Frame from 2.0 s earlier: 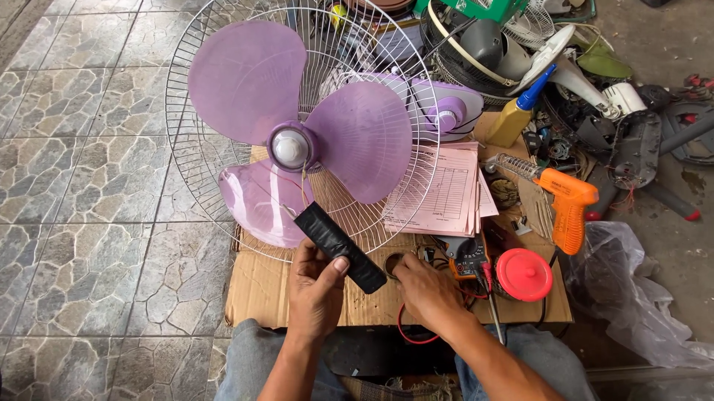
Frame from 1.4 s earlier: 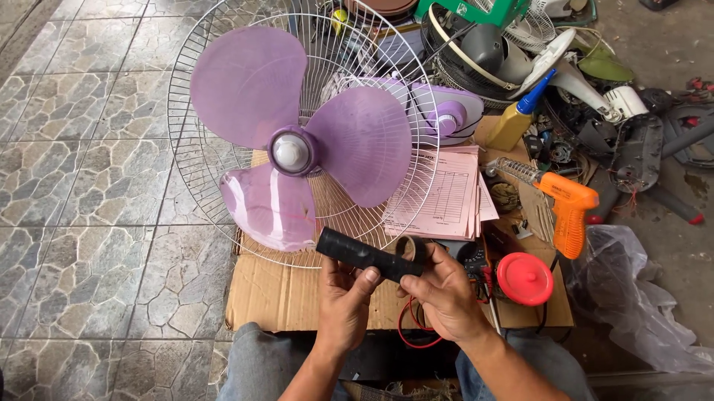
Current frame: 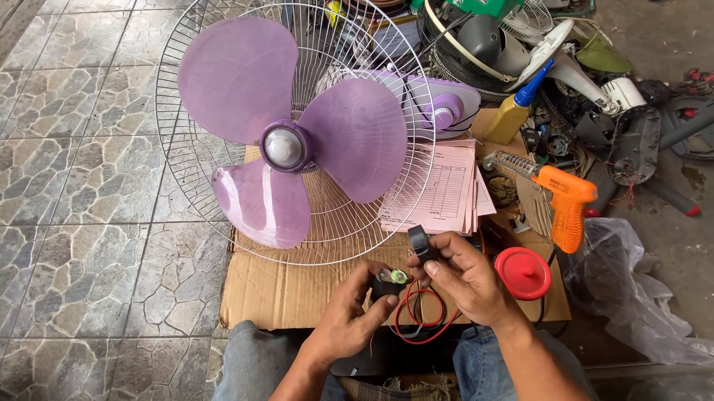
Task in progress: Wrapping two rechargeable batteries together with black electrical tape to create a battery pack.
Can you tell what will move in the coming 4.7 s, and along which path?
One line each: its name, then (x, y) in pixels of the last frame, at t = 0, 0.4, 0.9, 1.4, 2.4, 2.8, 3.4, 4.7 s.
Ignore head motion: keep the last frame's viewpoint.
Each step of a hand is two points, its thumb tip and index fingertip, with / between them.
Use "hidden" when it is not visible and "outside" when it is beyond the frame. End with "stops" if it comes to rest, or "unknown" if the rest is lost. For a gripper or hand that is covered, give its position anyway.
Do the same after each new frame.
battery pack wrapped in black tape: (386, 288) (365, 282) (361, 282) (358, 282) (355, 280) (362, 282) stops
roll of black electrical tape: (421, 244) (405, 259) (399, 269) (395, 265) (384, 256) (386, 267) (386, 266) (395, 268)
left hand: (391, 300)/(395, 282) (392, 284)/(387, 263) (386, 281)/(384, 277) (382, 277)/(382, 267) (386, 281)/(382, 266) (391, 285)/(389, 280) stops
right hand: (432, 269)/(423, 250) (414, 281)/(407, 268) (400, 290)/(394, 268) (405, 286)/(396, 263) (397, 280)/(396, 269) (402, 276)/(399, 266) (402, 275)/(403, 270) (401, 284)/(403, 281)

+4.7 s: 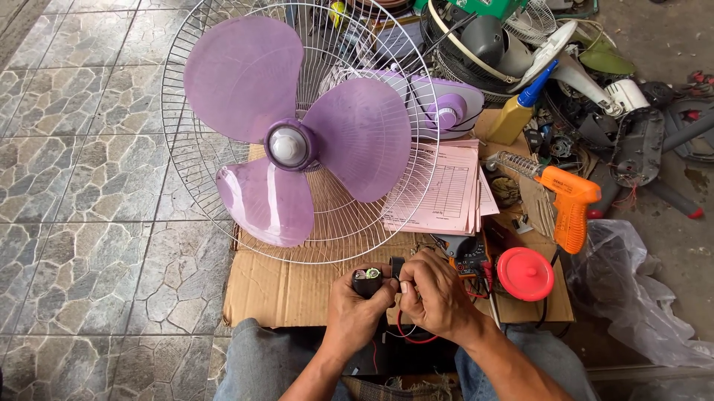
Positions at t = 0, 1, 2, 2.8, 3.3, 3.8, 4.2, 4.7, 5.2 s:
battery pack wrapped in black tape: (367, 283) (367, 283) (394, 288) (398, 288) (382, 286) (384, 288) (395, 280) (413, 299) (416, 301)
roll of black electrical tape: (397, 268) (391, 262) (424, 270) (434, 268) (416, 281) (417, 275) (448, 273) (447, 283) (448, 280)
left hand: (393, 288)/(394, 277) (396, 286)/(390, 280) (402, 296)/(400, 277) (409, 293)/(400, 266) (400, 294)/(385, 258) (402, 296)/(390, 266) (395, 289)/(393, 274) (417, 315)/(413, 281) (420, 315)/(417, 291)
right hand: (403, 284)/(406, 281) (403, 276)/(401, 272) (433, 276)/(429, 273) (446, 287)/(436, 258) (428, 302)/(414, 277) (417, 287)/(414, 276) (440, 276)/(435, 271) (432, 290)/(434, 289) (431, 288)/(430, 283)

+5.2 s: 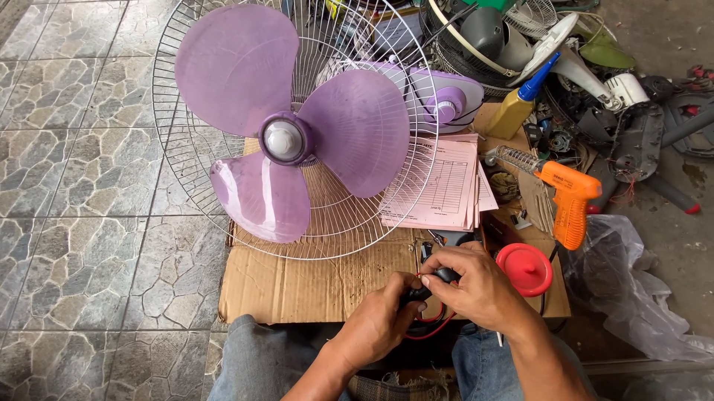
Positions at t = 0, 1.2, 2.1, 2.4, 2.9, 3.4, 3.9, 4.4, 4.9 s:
battery pack wrapped in black tape: (413, 296) (417, 289) (413, 287) (410, 286) (398, 276) (397, 275) (387, 293) (390, 301) (388, 304)
roll of black electrical tape: (445, 275) (454, 271) (454, 268) (451, 267) (435, 268) (432, 264) (432, 273) (424, 278) (423, 279)
left hand: (416, 310)/(414, 286) (418, 301)/(414, 288) (410, 298)/(406, 285) (407, 298)/(402, 283) (397, 288)/(394, 275) (394, 288)/(389, 270) (382, 272)/(376, 255) (385, 275)/(390, 263) (382, 274)/(388, 267)
right hand: (428, 283)/(427, 278) (438, 283)/(433, 272) (445, 279)/(436, 275) (442, 278)/(435, 275) (424, 278)/(417, 269) (425, 276)/(416, 264) (417, 275)/(408, 265) (406, 283)/(397, 266) (400, 288)/(402, 270)

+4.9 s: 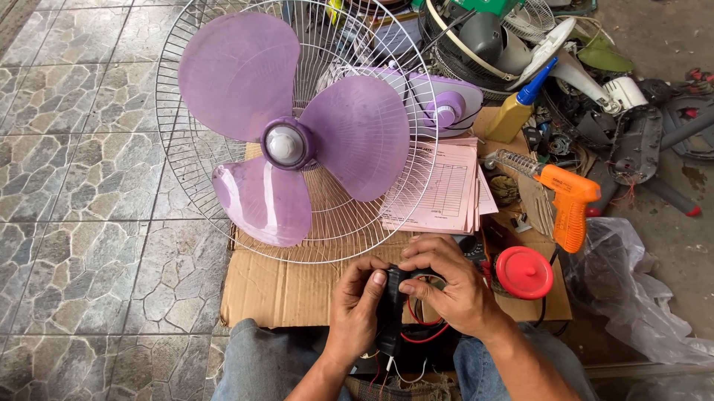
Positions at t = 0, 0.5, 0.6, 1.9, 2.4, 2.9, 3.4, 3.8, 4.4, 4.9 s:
battery pack wrapped in black tape: (389, 306) (383, 295) (384, 293) (386, 290) (371, 278) (379, 279) (377, 279) (372, 279) (373, 286) (373, 285)
roll of black electrical tape: (424, 281) (416, 276) (415, 277) (414, 270) (398, 282) (411, 286) (412, 290) (414, 290) (420, 295) (424, 304)
left hand: (383, 276)/(389, 269) (370, 271)/(375, 259) (372, 270)/(377, 260) (367, 269)/(367, 252) (370, 274)/(374, 251) (389, 282)/(384, 261) (389, 278)/(379, 257) (383, 275)/(375, 255) (375, 274)/(376, 256) (376, 276)/(377, 260)
right hand: (401, 290)/(403, 272) (407, 283)/(407, 262) (415, 281)/(405, 266) (392, 296)/(402, 253) (381, 299)/(393, 282) (398, 286)/(393, 296) (399, 291)/(405, 299) (403, 290)/(387, 278) (411, 294)/(426, 308) (408, 307)/(404, 313)

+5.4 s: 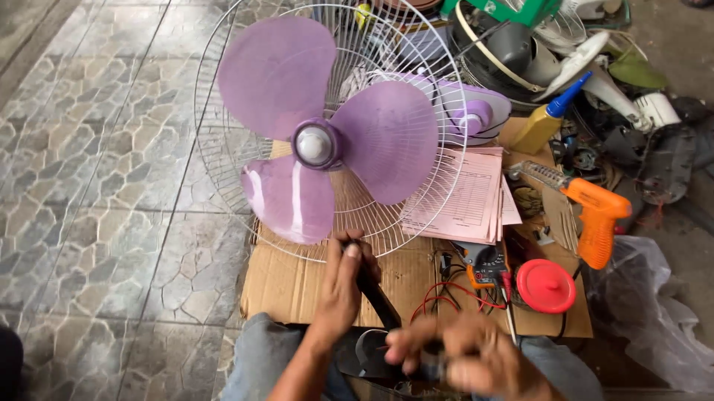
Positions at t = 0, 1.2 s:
battery pack wrapped in black tape: (371, 287) (392, 292)
roll of black electrical tape: (433, 361) (398, 262)
left hand: (352, 247)/(363, 235) (391, 300)/(394, 266)
right hand: (450, 378)/(468, 372) (411, 293)/(403, 288)

